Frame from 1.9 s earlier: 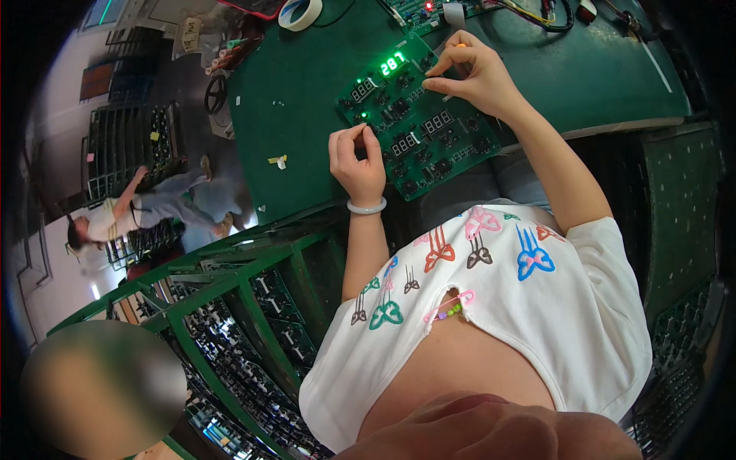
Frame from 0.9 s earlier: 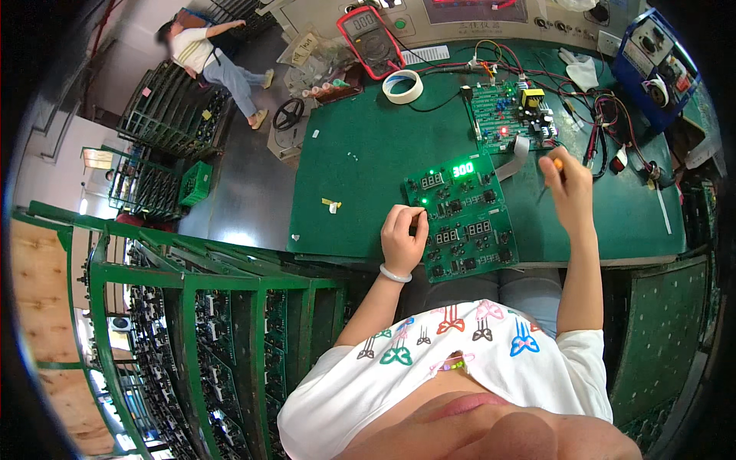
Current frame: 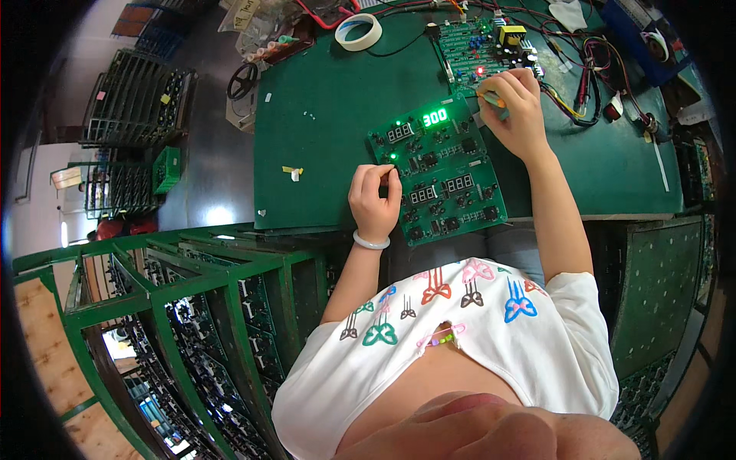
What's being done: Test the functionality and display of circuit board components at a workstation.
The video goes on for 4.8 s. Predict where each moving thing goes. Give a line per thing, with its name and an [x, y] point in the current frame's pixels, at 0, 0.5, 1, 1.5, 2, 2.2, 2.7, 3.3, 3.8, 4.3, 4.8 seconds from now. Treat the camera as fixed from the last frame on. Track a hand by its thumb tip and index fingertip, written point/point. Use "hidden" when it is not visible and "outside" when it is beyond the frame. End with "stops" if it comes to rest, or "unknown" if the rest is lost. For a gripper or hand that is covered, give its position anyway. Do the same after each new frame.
orange-handled screwdriver: [491, 99] [493, 99] [513, 100] [488, 122] [474, 120] [471, 121] [471, 124] hidden hidden hidden hidden
right hand: [485, 100]/[487, 89] [484, 100]/[485, 87] [494, 93]/[501, 84] [469, 123]/[480, 110] [445, 128]/[475, 110] [439, 133]/[476, 117] [440, 138]/[474, 115] [623, 66]/[626, 50] [637, 37]/[634, 23] stops

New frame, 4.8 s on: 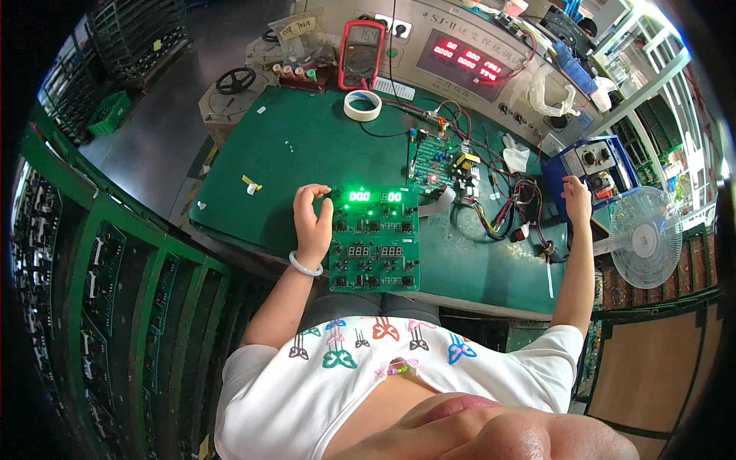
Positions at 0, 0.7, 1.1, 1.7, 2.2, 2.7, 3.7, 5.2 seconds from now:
right hand: [566, 183]/[565, 179] [571, 177]/[570, 176] [595, 154]/[603, 157] [593, 154]/[599, 150] [593, 153]/[590, 148] [590, 148]/[601, 149] [612, 146]/[611, 143] [606, 142]/[615, 148]

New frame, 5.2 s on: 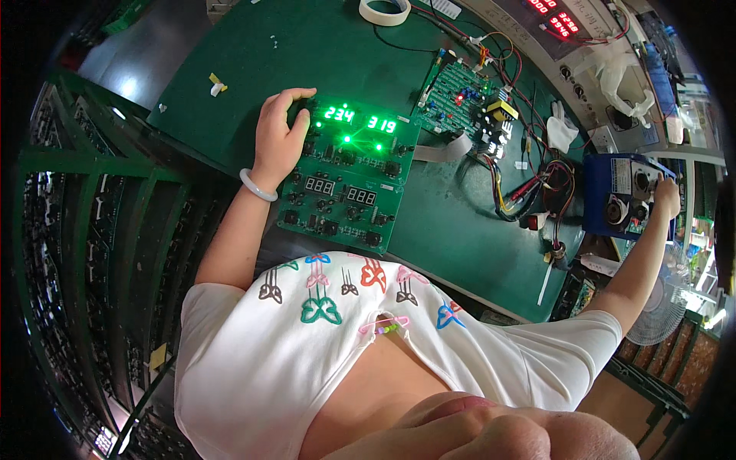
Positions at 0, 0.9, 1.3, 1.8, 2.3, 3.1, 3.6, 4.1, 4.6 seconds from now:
green display circuit board: [347, 175] [349, 170] [349, 169] [345, 171] [341, 168] [341, 167] [364, 166] [361, 164] [372, 192]
orange-handled screwdriver: hidden [447, 174] [421, 158] [419, 159] [412, 158] [414, 158] [421, 167] [430, 178] [439, 190]
gray ribbon cable: [445, 153] [445, 153] [445, 153] [445, 153] [445, 153] [445, 153] [445, 153] [445, 153] [461, 147]
left hand: [305, 112]/[312, 93] [316, 98]/[310, 85] [317, 99]/[311, 85] [319, 104]/[310, 88] [314, 101]/[307, 88] [305, 90]/[306, 85] [343, 219]/[361, 180] [340, 233]/[371, 194] [349, 270]/[385, 242]
right hand: [660, 173]/[665, 184] [427, 158]/[422, 158] [405, 142]/[406, 157] [400, 146]/[405, 166] [395, 148]/[398, 165] [396, 152]/[398, 160] [530, 219]/[542, 210] [526, 206]/[534, 200] [428, 175]/[426, 165]

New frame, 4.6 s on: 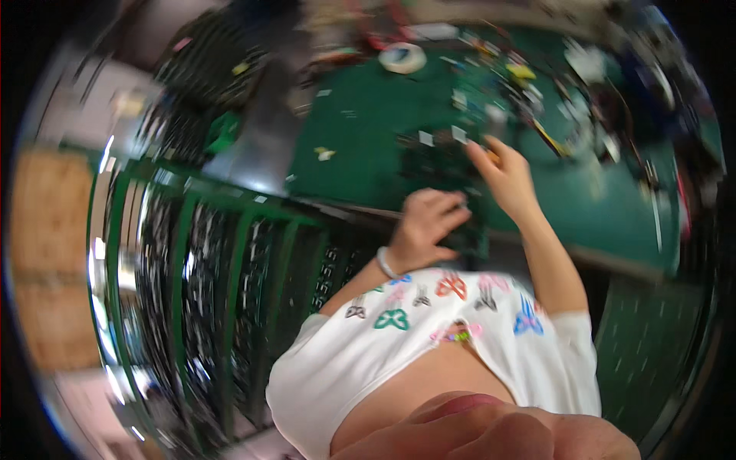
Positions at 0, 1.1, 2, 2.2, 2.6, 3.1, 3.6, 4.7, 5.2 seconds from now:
green display circuit board: [442, 178] [80, 304] hidden hidden hidden hidden hidden hidden hidden
orange-handled screwdriver: [492, 158] hidden hidden hidden [636, 355] hidden hidden hidden hidden
gray ribbon cable: [495, 120] [472, 143] stops
long green circuit board panel: hidden hidden hidden hidden outside [588, 455] [581, 453] [638, 438] [606, 123]
left hand: [453, 253]/[465, 212] [104, 314]/[72, 292] [154, 311]/[132, 288] [301, 263]/[297, 239] [462, 239]/[457, 243] [491, 251]/[497, 254] [508, 261]/[512, 260] [507, 270]/[512, 270] [483, 270]/[493, 267]
right hand: [470, 147]/[478, 146] [489, 144]/[496, 138] [488, 173]/[496, 163] [526, 194]/[530, 182] [632, 362]/[636, 356] outside outside unknown

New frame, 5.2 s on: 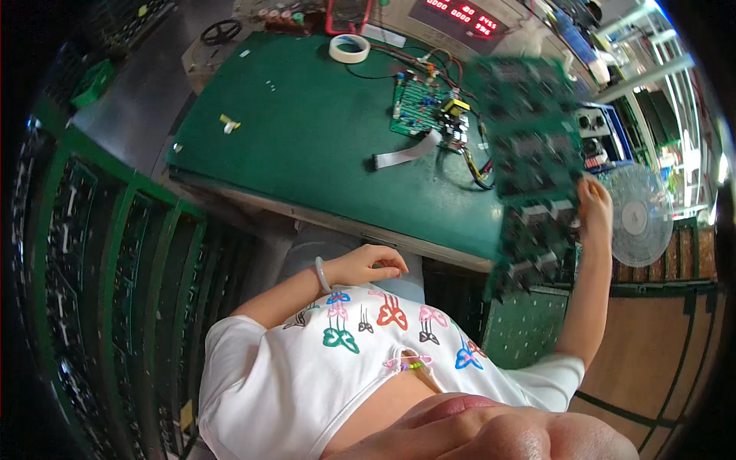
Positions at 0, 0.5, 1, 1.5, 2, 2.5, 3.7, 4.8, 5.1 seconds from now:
orange-handled screwdriver: hidden hidden [306, 118] [400, 217] [499, 363] hidden hidden [595, 341] [563, 236]
long green circuit board panel: [531, 170] [291, 108] [237, 108] [246, 96] stops
green circuit board panel: [525, 435] [525, 435] [525, 435] [525, 435] [525, 435] [480, 448] [479, 443] [565, 318] [501, 228]
left hand: [397, 276]/[404, 272] [295, 233]/[295, 201] [228, 183]/[225, 178] [241, 203]/[244, 206] [304, 199]/[313, 205] [306, 168]/[317, 172] [311, 190]/[325, 183] [331, 219]/[346, 215] [367, 246]/[384, 249]
right hand: [579, 179]/[575, 175] [328, 67]/[332, 66] [287, 87]/[289, 88] [385, 223]/[374, 220] [499, 361]/[492, 364] outside outside [589, 334]/[588, 332] [547, 233]/[547, 230]

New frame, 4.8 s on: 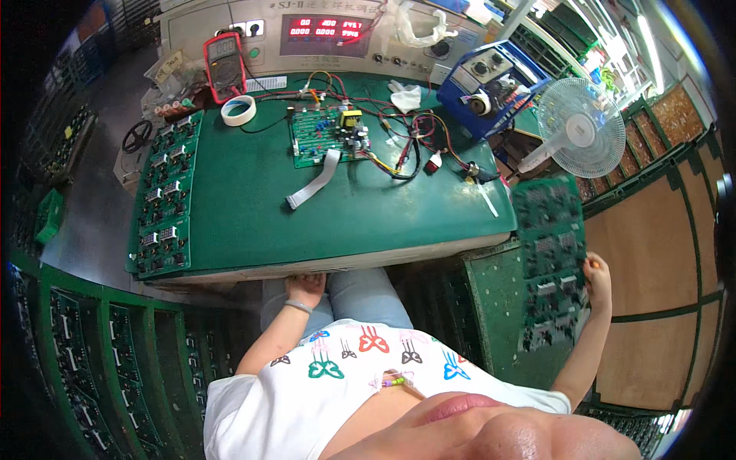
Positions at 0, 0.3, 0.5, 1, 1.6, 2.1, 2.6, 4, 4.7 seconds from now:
orange-handled screwdriver: [593, 266] [503, 186] [426, 173] [396, 197] hidden hidden [366, 213] [357, 275] [415, 212]
green circuit board panel: [551, 260] [424, 208] [350, 223] [364, 228] [301, 206] [304, 204] [316, 210] [326, 237] [311, 223]
green circuit board half panel: hidden hidden hidden hidden [526, 300] [513, 298] [511, 286] stops
left hand: [291, 268]/[303, 259] [322, 280]/[341, 276] [300, 274]/[310, 248] [281, 277]/[284, 260] [250, 262]/[248, 253] [257, 253]/[257, 234] [251, 263]/[253, 246] [319, 285]/[295, 234] [241, 223]/[242, 220]
right hand: [584, 263]/[581, 261] [485, 191]/[484, 188] [410, 185]/[408, 181] [384, 213]/[379, 208] [523, 257]/[525, 258] [513, 258]/[517, 261] [339, 207]/[332, 197] [332, 284]/[331, 251] [364, 270]/[336, 224]

